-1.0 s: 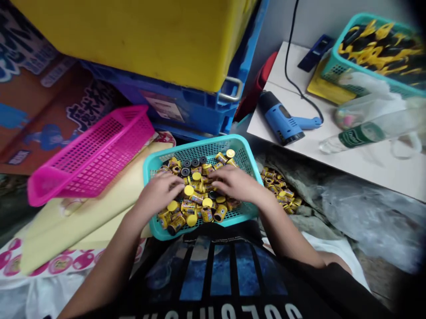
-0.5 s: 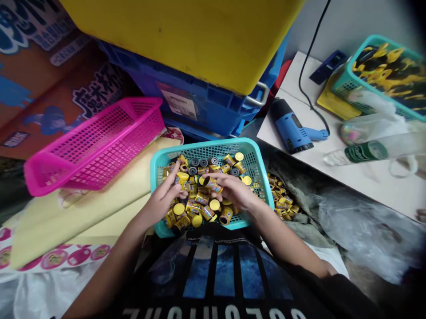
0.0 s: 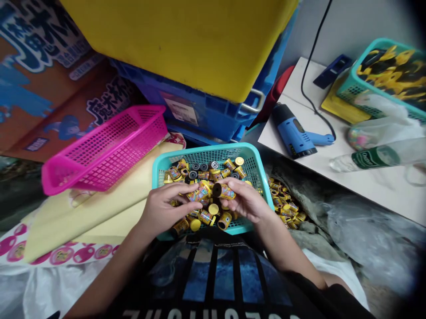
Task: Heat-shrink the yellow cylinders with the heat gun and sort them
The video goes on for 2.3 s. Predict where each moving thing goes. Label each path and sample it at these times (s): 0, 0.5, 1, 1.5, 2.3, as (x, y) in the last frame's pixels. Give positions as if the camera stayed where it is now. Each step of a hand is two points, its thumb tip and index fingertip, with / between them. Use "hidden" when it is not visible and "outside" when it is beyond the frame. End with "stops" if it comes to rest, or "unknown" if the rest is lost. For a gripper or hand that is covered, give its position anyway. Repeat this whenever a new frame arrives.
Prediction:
yellow labeled cylinder: hidden hidden hidden (181, 196) (214, 188)
yellow labeled cylinder: hidden hidden hidden (205, 190) (238, 188)
left hand: (200, 203)/(197, 188) (275, 215)/(274, 210) (183, 192)/(186, 184) (186, 203)/(182, 191) (212, 183)/(211, 181)
right hand: (228, 182)/(217, 184) (307, 189)/(306, 185) (191, 188)/(192, 180) (203, 201)/(196, 185) (236, 193)/(228, 182)

